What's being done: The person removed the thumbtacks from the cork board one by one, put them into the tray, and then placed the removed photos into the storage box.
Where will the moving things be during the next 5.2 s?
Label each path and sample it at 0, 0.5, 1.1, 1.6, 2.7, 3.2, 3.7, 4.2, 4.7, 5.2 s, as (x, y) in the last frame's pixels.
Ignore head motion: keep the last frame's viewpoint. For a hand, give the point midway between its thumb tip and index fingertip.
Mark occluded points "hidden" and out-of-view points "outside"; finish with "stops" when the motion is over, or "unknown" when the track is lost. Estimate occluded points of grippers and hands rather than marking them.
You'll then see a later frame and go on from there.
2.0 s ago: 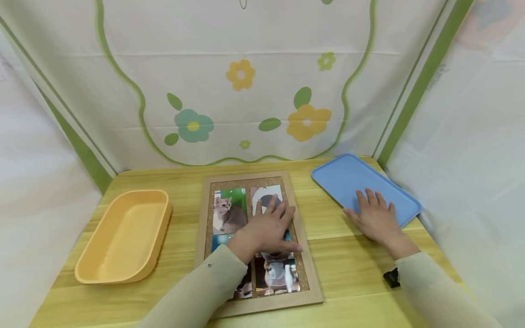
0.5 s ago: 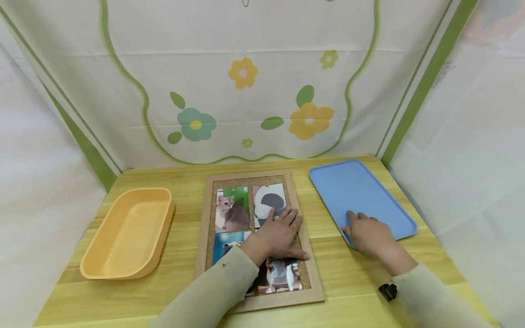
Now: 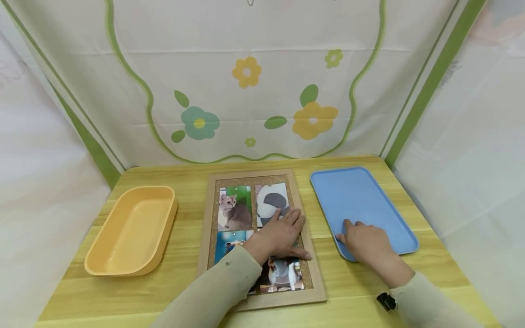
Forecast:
left hand: (309, 237) (310, 237) (311, 237) (311, 237) (259, 216) (230, 221) (229, 220) (229, 221) (222, 213) (224, 217)
right hand: (344, 235) (341, 240) (340, 240) (334, 237) (309, 216) (300, 219) stops

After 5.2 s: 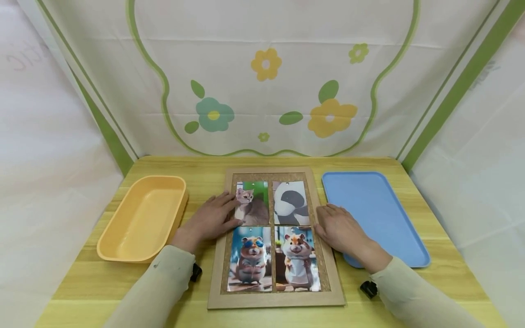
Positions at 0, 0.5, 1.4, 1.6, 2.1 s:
right hand: (318, 217) (318, 216) (320, 216) (319, 202) (284, 179)

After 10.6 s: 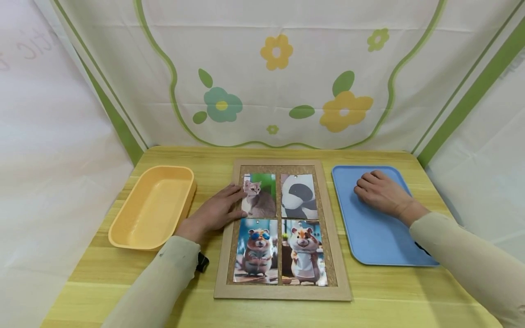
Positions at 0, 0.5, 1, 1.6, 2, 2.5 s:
right hand: (362, 191) (363, 191) (362, 190) (343, 187) (326, 184) (301, 190)

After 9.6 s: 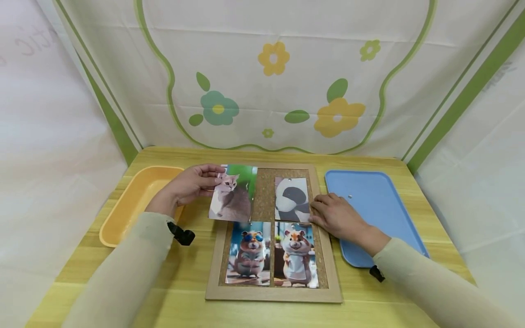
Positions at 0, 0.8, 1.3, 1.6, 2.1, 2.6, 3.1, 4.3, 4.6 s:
cat photo: (233, 192) (180, 192) (146, 200) (143, 208) (157, 207) (157, 206) (155, 209) (156, 216) (156, 216)
left hand: (220, 176) (168, 175) (133, 183) (133, 191) (149, 190) (153, 189) (151, 194) (146, 189) (167, 184)

